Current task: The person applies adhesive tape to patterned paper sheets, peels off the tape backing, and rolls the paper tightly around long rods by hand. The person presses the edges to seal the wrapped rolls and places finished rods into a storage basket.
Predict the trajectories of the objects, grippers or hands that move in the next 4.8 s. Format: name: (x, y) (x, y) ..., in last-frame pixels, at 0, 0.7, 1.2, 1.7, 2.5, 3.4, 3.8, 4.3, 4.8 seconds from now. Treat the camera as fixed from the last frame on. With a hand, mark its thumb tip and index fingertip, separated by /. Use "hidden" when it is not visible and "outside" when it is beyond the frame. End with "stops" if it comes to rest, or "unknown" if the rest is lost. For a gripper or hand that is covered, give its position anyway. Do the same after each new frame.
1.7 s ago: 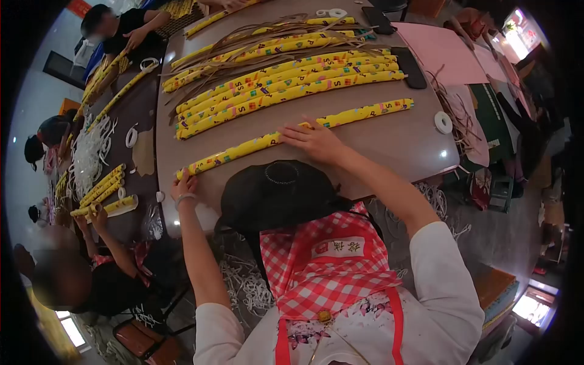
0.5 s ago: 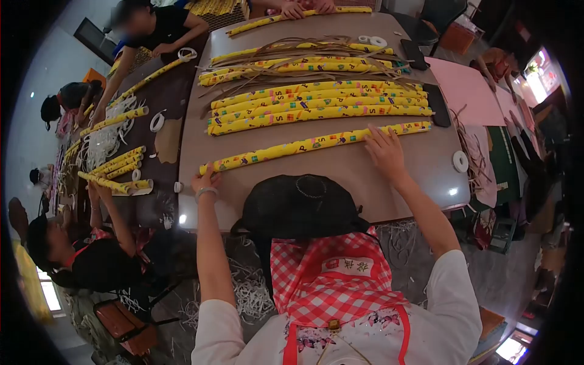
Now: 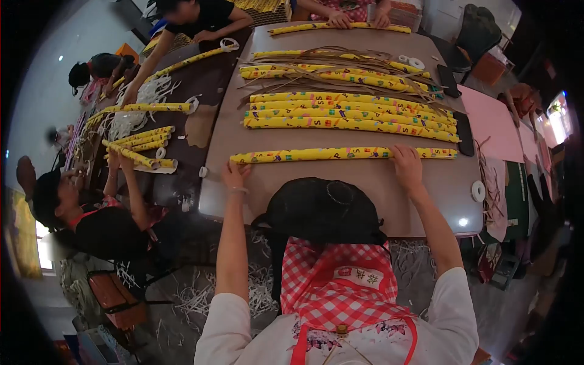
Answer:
yellow patterned paper-wrapped rod: (342, 153) (342, 125) (347, 123) stops
left hand: (234, 159)/(232, 158) (236, 162)/(237, 159) (236, 162)/(238, 158) (232, 163)/(234, 160) outside outside outside outside outside
right hand: (395, 159)/(393, 147) (394, 122)/(392, 110) (398, 123)/(395, 109) (351, 171)/(338, 157) (220, 324)/(208, 326) (214, 326)/(202, 329) (220, 319)/(203, 325) (228, 315)/(207, 322) (227, 313)/(205, 323)

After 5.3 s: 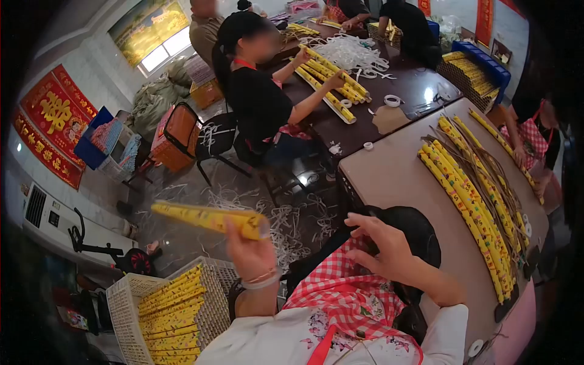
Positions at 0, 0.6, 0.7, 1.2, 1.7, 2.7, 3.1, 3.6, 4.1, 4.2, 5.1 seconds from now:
yellow patterned roll with loose paper flap: (208, 218) (437, 197) (450, 218) (452, 244) (456, 237) (445, 225) (443, 227) (450, 237) (453, 246) (452, 246) (449, 239)
left hand: (224, 227)/(230, 214) (461, 303)/(462, 294) (465, 309)/(465, 302) (462, 317)/(460, 319) (444, 211)/(448, 208) (437, 212)/(440, 210) (434, 214)/(436, 211) (434, 214)/(440, 208) (434, 222)/(443, 216) stops
right hand: (352, 255)/(355, 215) (453, 320)/(462, 313) (457, 325)/(464, 320) (474, 320)/(474, 317) (479, 312)/(478, 310) (476, 313)/(478, 314) (473, 300)/(478, 297) (470, 298)/(478, 289) (470, 296)/(479, 290) (469, 297)/(477, 290) (494, 267)/(501, 256)

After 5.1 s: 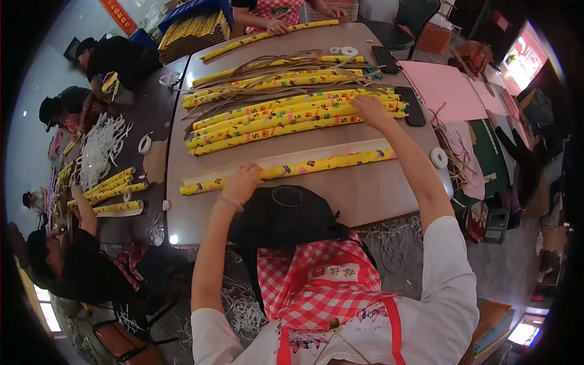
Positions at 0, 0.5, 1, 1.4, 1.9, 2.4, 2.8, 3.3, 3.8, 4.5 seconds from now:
yellow patterned paper-wrapped rod: (297, 128) (311, 123) (318, 188) (319, 203) (322, 209) (321, 208) (319, 208) (320, 206) (319, 204) (320, 200)
left hand: (260, 181)/(260, 169) (284, 164)/(281, 144) (328, 185)/(334, 205) (309, 224)/(324, 232) (310, 231)/(315, 234) (309, 227)/(313, 233) (310, 229)/(312, 234) (309, 231)/(313, 232) (305, 232)/(318, 231) (309, 222)/(321, 231)
right hand: (359, 115)/(352, 102) (381, 116)/(367, 104) (362, 181)/(337, 173) (340, 216)/(334, 194) (316, 226)/(317, 198) (317, 222)/(312, 199) (319, 223)/(311, 198) (319, 228)/(312, 201) (315, 218)/(316, 191) (317, 209)/(318, 191)

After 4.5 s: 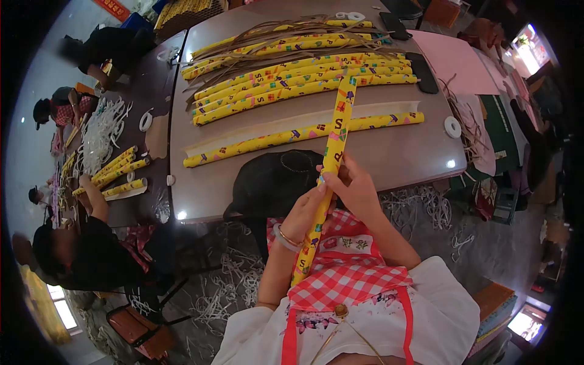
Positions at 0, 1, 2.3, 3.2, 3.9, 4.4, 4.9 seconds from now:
yellow patterned paper-wrapped rod: (331, 166) (332, 168) (352, 201) (288, 178) (278, 154) (274, 110) (288, 98)
left hand: (322, 188)/(334, 198) (325, 189)/(335, 195) (378, 200)/(365, 191) (329, 181)/(327, 154) (312, 148)/(312, 131) (310, 106)/(309, 88) (295, 99)/(298, 85)
right hand: (331, 173)/(330, 154) (332, 182)/(335, 151) (384, 191)/(372, 172) (394, 170)/(392, 151) (369, 144)/(362, 120) (358, 105)/(349, 87) (349, 94)/(343, 79)

